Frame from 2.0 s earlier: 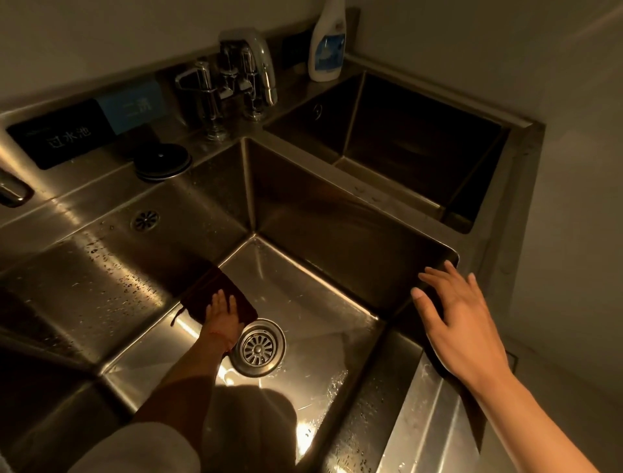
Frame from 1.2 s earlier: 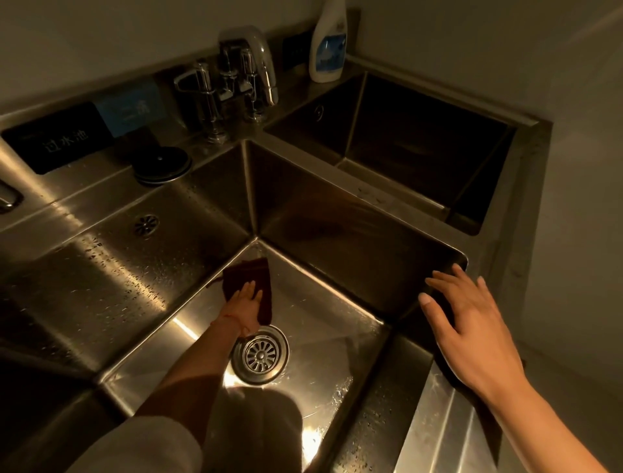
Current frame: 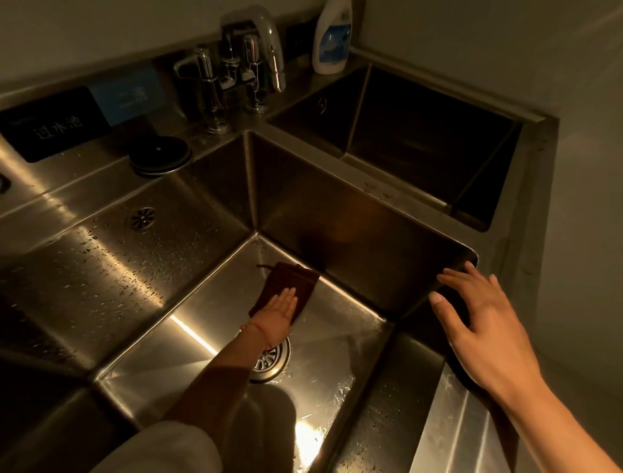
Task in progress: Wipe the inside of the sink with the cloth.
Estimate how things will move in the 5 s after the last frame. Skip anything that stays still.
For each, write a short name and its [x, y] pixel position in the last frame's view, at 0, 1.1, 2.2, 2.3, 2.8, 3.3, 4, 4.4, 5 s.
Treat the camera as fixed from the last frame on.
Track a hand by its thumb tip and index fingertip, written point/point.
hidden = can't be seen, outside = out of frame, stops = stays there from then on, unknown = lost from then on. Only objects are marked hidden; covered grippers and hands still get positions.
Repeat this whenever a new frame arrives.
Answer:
dark red cloth: [286, 291] [330, 315] [275, 278] [272, 279] [265, 278] [264, 272] [257, 259] [260, 257] [265, 273]
left hand: [290, 319]/[294, 290] [329, 345]/[335, 315] [284, 301]/[278, 274] [282, 299]/[275, 274] [283, 295]/[271, 271] [284, 290]/[271, 265] [280, 276]/[264, 253] [282, 272]/[266, 250] [282, 296]/[275, 268]

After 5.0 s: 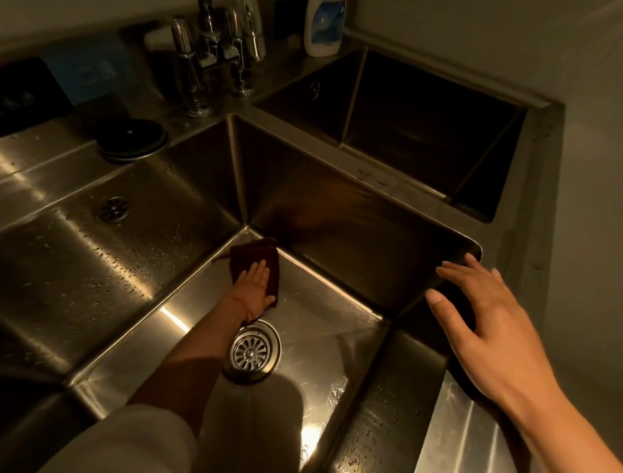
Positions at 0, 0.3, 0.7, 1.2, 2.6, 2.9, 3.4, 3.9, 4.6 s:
dark red cloth: [255, 268] [270, 276] [288, 287] [289, 291] [330, 316] [330, 318] [334, 325] [329, 336] [313, 364]
left hand: [273, 293]/[265, 263] [279, 304]/[280, 272] [293, 317]/[298, 283] [313, 306]/[300, 280] [324, 333]/[351, 320] [340, 336]/[341, 305] [334, 339]/[345, 314] [325, 352]/[342, 331] [301, 379]/[331, 357]
right hand: [426, 290]/[426, 259] [428, 292]/[426, 259] [430, 293]/[428, 260] [429, 289]/[427, 259] [433, 293]/[430, 261] [451, 293]/[445, 270] [455, 313]/[447, 288] [452, 326]/[443, 300] [441, 347]/[432, 320]

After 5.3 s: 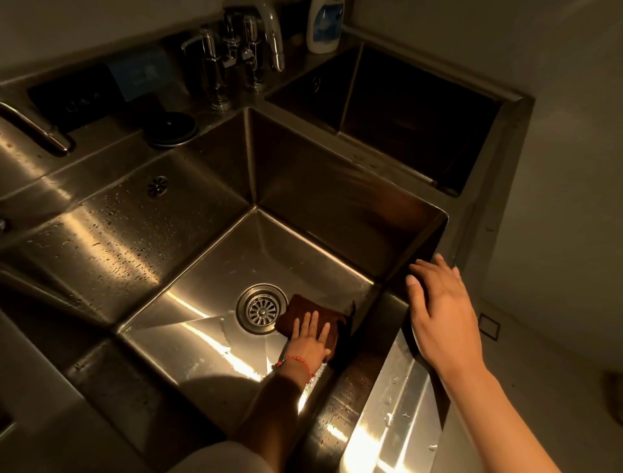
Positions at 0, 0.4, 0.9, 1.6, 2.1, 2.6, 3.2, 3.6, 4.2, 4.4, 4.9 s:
dark red cloth: [311, 325] [306, 331] [289, 349] [288, 350] [284, 362] [284, 356] [265, 361] [265, 364] [254, 365] [247, 368] [248, 367]
left hand: [324, 344]/[324, 316] [317, 352]/[318, 324] [301, 373]/[307, 343] [313, 372]/[306, 341] [299, 389]/[295, 357] [302, 375]/[295, 343] [295, 359]/[269, 341] [281, 369]/[270, 341] [274, 364]/[251, 344] [266, 363]/[241, 347] [268, 371]/[249, 347]
right hand: [410, 276]/[406, 261] [405, 282]/[404, 267] [389, 300]/[387, 282] [386, 299]/[384, 284] [388, 300]/[386, 285] [388, 297]/[387, 282] [386, 302]/[383, 284] [382, 304]/[381, 286] stops

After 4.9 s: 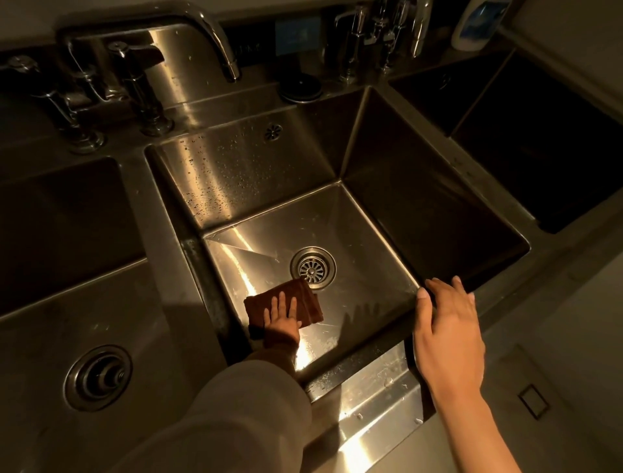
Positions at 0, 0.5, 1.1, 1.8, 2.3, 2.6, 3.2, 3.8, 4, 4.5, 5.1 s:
dark red cloth: [283, 307] [281, 306] [273, 278] [273, 260] [273, 263] [272, 273] [273, 299] [274, 302] [274, 302] [274, 300] [279, 286]
left hand: [298, 318]/[290, 293] [295, 320]/[287, 292] [288, 294]/[280, 263] [286, 272]/[281, 247] [285, 277]/[280, 251] [286, 291]/[279, 260] [289, 317]/[280, 285] [286, 317]/[279, 289] [290, 317]/[277, 290] [300, 350]/[293, 306] [286, 293]/[282, 265]
right hand: [424, 291]/[423, 280] [426, 291]/[423, 280] [425, 290]/[424, 278] [421, 286]/[425, 274] [421, 286]/[426, 273] [421, 287]/[424, 275] [417, 290]/[421, 279] [418, 290]/[419, 279] [417, 290]/[419, 281] [412, 295]/[413, 284] [402, 303]/[405, 287]

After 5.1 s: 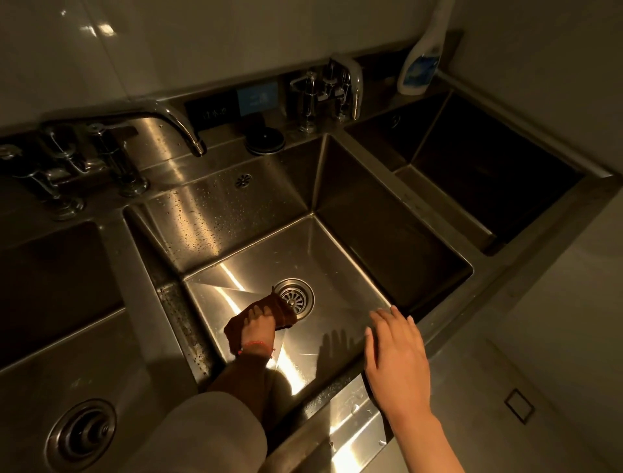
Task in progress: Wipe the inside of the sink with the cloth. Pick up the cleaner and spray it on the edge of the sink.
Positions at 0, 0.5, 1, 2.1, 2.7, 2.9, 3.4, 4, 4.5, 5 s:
dark red cloth: [260, 321] [286, 304] [336, 284] [428, 172] [504, 145] [538, 134] [543, 116] [499, 81] [509, 47] [482, 34]
left hand: [266, 327]/[261, 300] [289, 313]/[290, 281] [331, 287]/[340, 253] [415, 238]/[436, 189] [491, 193]/[504, 140] [517, 176]/[538, 130] [525, 149]/[550, 111] [485, 109]/[509, 71] [517, 44]/[501, 43] [471, 56]/[488, 24]
right hand: [365, 333]/[368, 316] [367, 324]/[365, 299] [411, 314]/[408, 285] [450, 224]/[459, 177] [520, 177]/[536, 133] [555, 169]/[574, 122] [557, 151]/[576, 105] [556, 80]/[545, 66] [533, 45]/[540, 18] [510, 15]/outside

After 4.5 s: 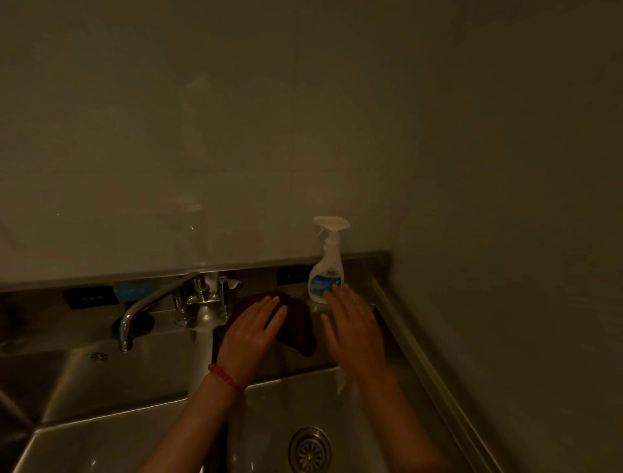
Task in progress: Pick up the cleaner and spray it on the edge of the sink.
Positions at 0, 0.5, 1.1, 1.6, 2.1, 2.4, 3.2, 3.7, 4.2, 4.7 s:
dark red cloth: [275, 319] [299, 288] [291, 271] [282, 268] [279, 268] [277, 269] [225, 297] [49, 386] outside outside
white spray bottle with blue label: [328, 268] [328, 268] [325, 266] [323, 267] [322, 266] [318, 267] [282, 300] [186, 373] [13, 470] outside
left hand: [270, 322]/[280, 310] [286, 305]/[302, 282] [283, 296]/[295, 266] [273, 286]/[285, 261] [270, 287]/[281, 261] [268, 284]/[278, 260] [215, 320]/[226, 288] [33, 394]/[65, 360] outside outside
right hand: [325, 316]/[330, 293] [344, 272]/[346, 252] [332, 238]/[329, 220] [328, 234]/[327, 217] [327, 222]/[324, 217] [329, 219]/[321, 217] [287, 252]/[277, 236] [164, 317]/[138, 288] outside outside

